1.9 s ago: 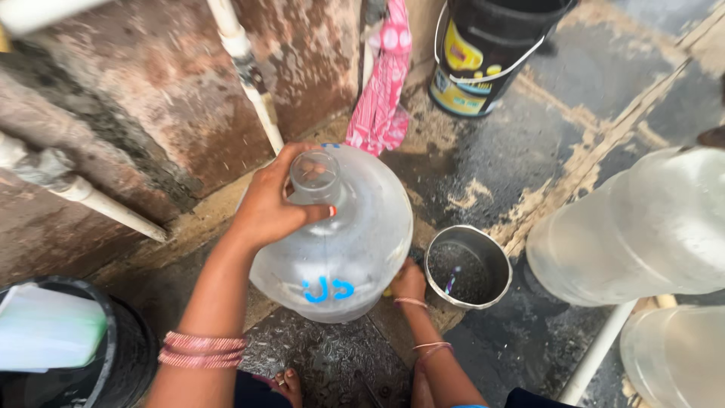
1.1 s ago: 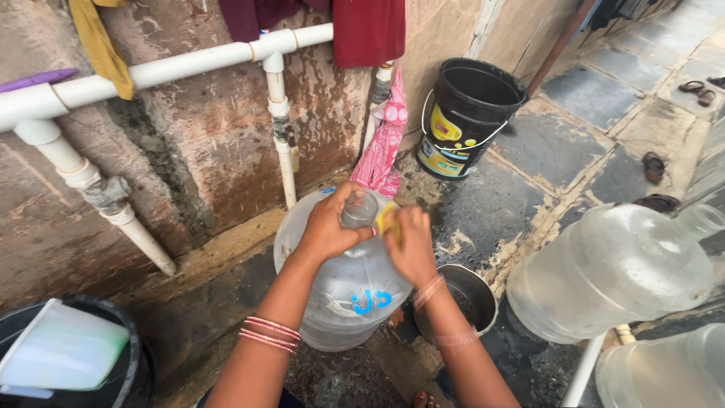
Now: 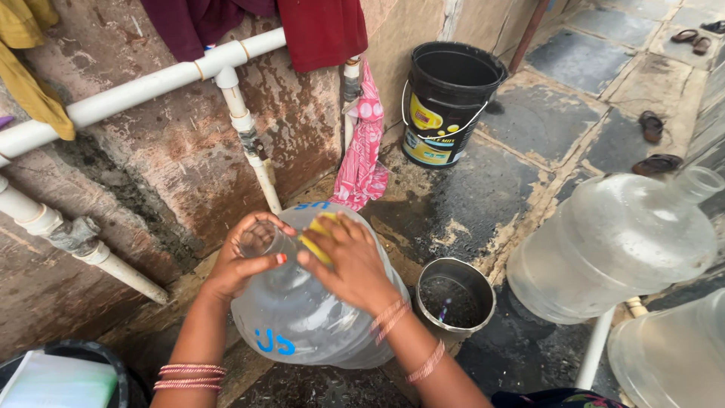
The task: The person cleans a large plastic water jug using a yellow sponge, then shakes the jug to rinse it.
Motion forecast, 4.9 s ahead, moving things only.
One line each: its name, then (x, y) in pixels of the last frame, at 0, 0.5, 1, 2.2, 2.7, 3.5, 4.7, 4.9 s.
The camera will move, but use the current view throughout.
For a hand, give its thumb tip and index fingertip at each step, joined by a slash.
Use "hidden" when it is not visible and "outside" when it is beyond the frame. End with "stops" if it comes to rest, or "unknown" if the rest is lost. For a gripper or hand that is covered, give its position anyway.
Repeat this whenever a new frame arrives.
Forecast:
large clear plastic water jug with blue lettering: (317, 289) (300, 281) (295, 290) (289, 285) (292, 277) (296, 283) (305, 268) (303, 271)
yellow sponge: (316, 240) (330, 269) (381, 269) (391, 268) (381, 267) (332, 234) (317, 205) (339, 227)
left hand: (280, 259)/(280, 225) (241, 224)/(227, 218) (213, 237)/(206, 229) (180, 241)/(171, 245) (194, 231)/(181, 234) (208, 231)/(201, 235) (246, 228)/(239, 224) (233, 227)/(229, 225)
right hand: (307, 260)/(312, 230) (316, 289)/(333, 252) (384, 271)/(381, 265) (399, 260)/(389, 261) (376, 273)/(388, 262) (348, 228)/(326, 223) (320, 216)/(315, 201) (349, 229)/(340, 217)

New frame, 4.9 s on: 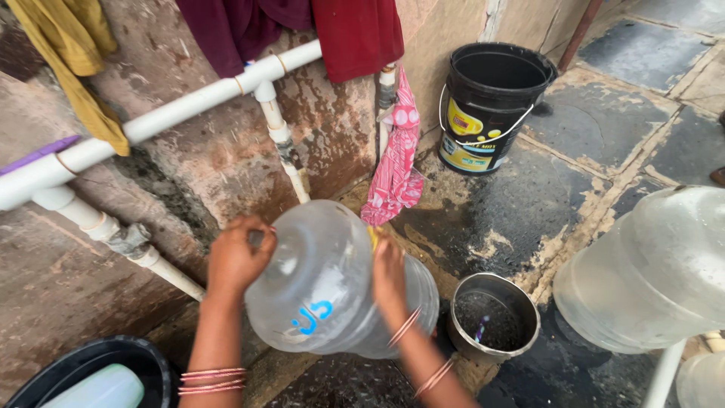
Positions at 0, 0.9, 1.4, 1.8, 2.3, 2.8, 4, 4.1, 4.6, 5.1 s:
large clear plastic water jug with blue lettering: (336, 281) (319, 280) (318, 283) (321, 286) (318, 284) (323, 281) (338, 267) (341, 270) (345, 268) (336, 263)
yellow sponge: (374, 237) (411, 261) (424, 279) (434, 291) (354, 263) (374, 256) (338, 275) (332, 277) (299, 283) (380, 270)
left hand: (269, 235)/(266, 233) (221, 251)/(220, 250) (216, 257)/(214, 255) (214, 250)/(206, 251) (218, 251)/(207, 258) (223, 249)/(214, 251) (272, 235)/(256, 229) (273, 238)/(258, 231) (288, 234)/(274, 226) (267, 233)/(254, 226)
right hand: (384, 240)/(375, 226) (415, 266)/(416, 256) (435, 270)/(418, 275) (458, 278)/(419, 280) (364, 273)/(362, 247) (372, 266)/(379, 250) (300, 338)/(323, 281) (298, 332)/(315, 276) (264, 360)/(293, 285) (370, 303)/(384, 268)

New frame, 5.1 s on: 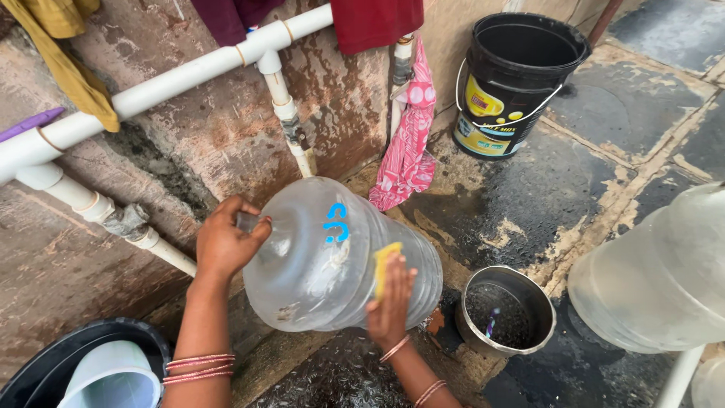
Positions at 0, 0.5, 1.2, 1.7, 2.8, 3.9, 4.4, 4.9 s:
large clear plastic water jug with blue lettering: (340, 257) (340, 266) (334, 261) (328, 268) (319, 275) hidden hidden (346, 269)
yellow sponge: (386, 265) (364, 258) (370, 258) (433, 302) (431, 263) (422, 264) (417, 253) (412, 243)
left hand: (267, 223)/(253, 216) (258, 232)/(246, 225) (244, 235)/(234, 227) (230, 239)/(221, 235) (250, 237)/(230, 233) unknown
right hand: (374, 300)/(390, 263) (342, 321)/(362, 259) (364, 295)/(365, 252) (459, 286)/(427, 283) (417, 274)/(430, 258) (457, 289)/(450, 284) (582, 360)/(560, 349) (425, 254)/(416, 260)

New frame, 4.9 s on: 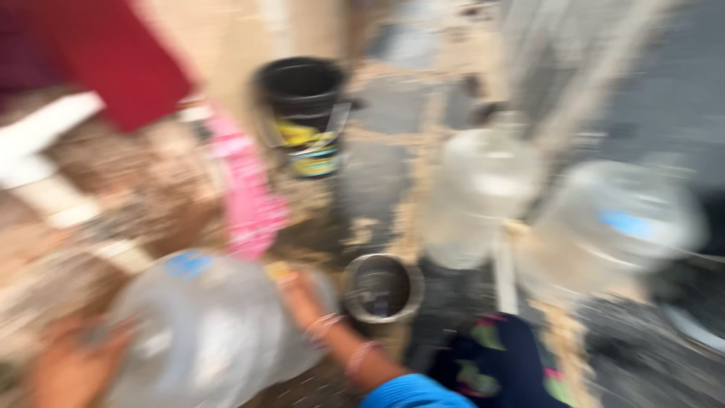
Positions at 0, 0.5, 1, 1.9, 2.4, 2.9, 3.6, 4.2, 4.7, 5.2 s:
large clear plastic water jug with blue lettering: (210, 329) (219, 322) (224, 318) (224, 320) (223, 321) (223, 324) (212, 336) (206, 338) (212, 345) (208, 350)
yellow sponge: (279, 273) (243, 351) (240, 313) (226, 328) (259, 282) (267, 312) (337, 325) (279, 288) (302, 286) (314, 286)
left hand: (106, 336)/(67, 332) (125, 314)/(89, 315) (133, 308)/(102, 309) (126, 319)/(98, 318) (113, 329)/(88, 328) (113, 331)/(88, 329) (72, 363)/(56, 362) (71, 354)/(49, 364) (70, 365)/(52, 372) (62, 376)/(48, 378)
right hand: (293, 278)/(291, 287) (236, 379)/(248, 327) (214, 394)/(222, 331) (201, 395)/(217, 331) (267, 321)/(260, 282) (260, 354)/(267, 311) (350, 303)/(328, 310) (285, 301)/(282, 282) (310, 296)/(305, 279) (322, 292)/(316, 281)

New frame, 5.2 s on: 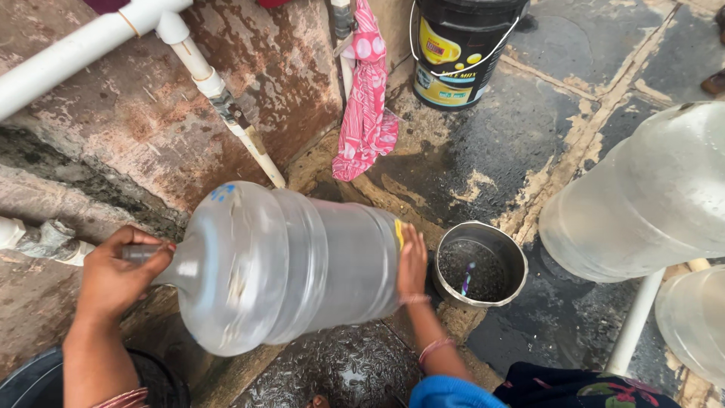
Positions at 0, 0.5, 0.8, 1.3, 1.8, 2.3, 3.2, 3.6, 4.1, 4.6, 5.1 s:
large clear plastic water jug with blue lettering: (287, 266) (287, 260) (284, 262) (284, 256) (282, 251) (285, 254) (284, 253) (285, 248) stops
yellow sponge: (400, 233) (404, 277) (402, 255) (369, 240) (376, 247) (328, 224) (329, 241) (255, 317) (372, 238) (316, 257) (398, 259)
left hand: (166, 249)/(157, 246) (160, 244)/(148, 248) (162, 245)/(148, 250) (169, 242)/(150, 244) (167, 240)/(148, 242) (176, 232)/(156, 233) (184, 227)/(162, 226) (187, 223)/(163, 224) (204, 234)/(170, 221) (187, 237)/(153, 232) (174, 243)/(146, 240)
right hand: (407, 244)/(403, 228) (425, 268)/(401, 262) (408, 264)/(406, 252) (355, 261)/(362, 234) (354, 272)/(376, 241) (329, 266)/(325, 227) (330, 270)/(329, 235) (247, 398)/(248, 324) (364, 260)/(381, 237) (316, 301)/(321, 248) (418, 248)/(401, 249)

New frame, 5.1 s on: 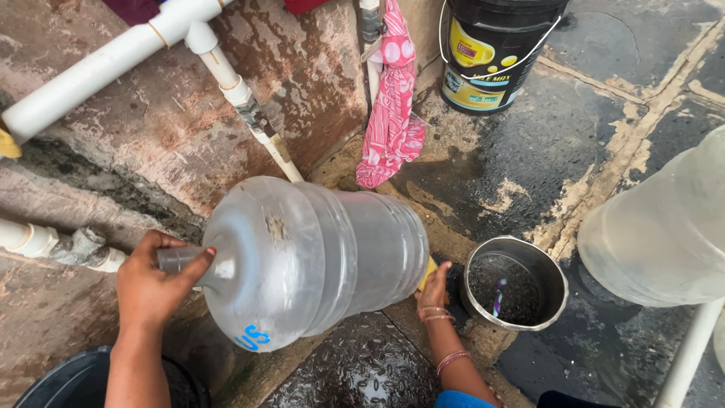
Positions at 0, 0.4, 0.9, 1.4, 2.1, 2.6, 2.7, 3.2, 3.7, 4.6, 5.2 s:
large clear plastic water jug with blue lettering: (312, 260) (309, 279) (314, 278) (318, 277) (314, 272) (313, 269) (314, 265) (323, 267) (316, 266) (326, 277) (321, 273)
yellow sponge: (427, 272) (441, 248) (352, 250) (357, 253) (364, 256) (395, 248) (355, 256) (383, 233) (364, 254) (323, 265) (322, 225)
left hand: (206, 256)/(180, 252) (193, 250)/(160, 252) (204, 246)/(168, 243) (200, 249)/(181, 248) (199, 243)/(176, 245) (202, 238)/(177, 237) (204, 236)/(176, 235) (228, 240)/(208, 226) (222, 239)/(203, 228) (236, 246)/(217, 231) (241, 238)/(221, 227)
right hand: (449, 263)/(429, 261) (442, 254)/(445, 248) (357, 289)/(364, 248) (459, 269)/(433, 264) (370, 283)/(379, 250) (390, 275)/(399, 245) (360, 310)/(366, 257) (399, 262)/(383, 224) (355, 309)/(369, 253) (304, 364)/(313, 278) (314, 301)/(310, 239)

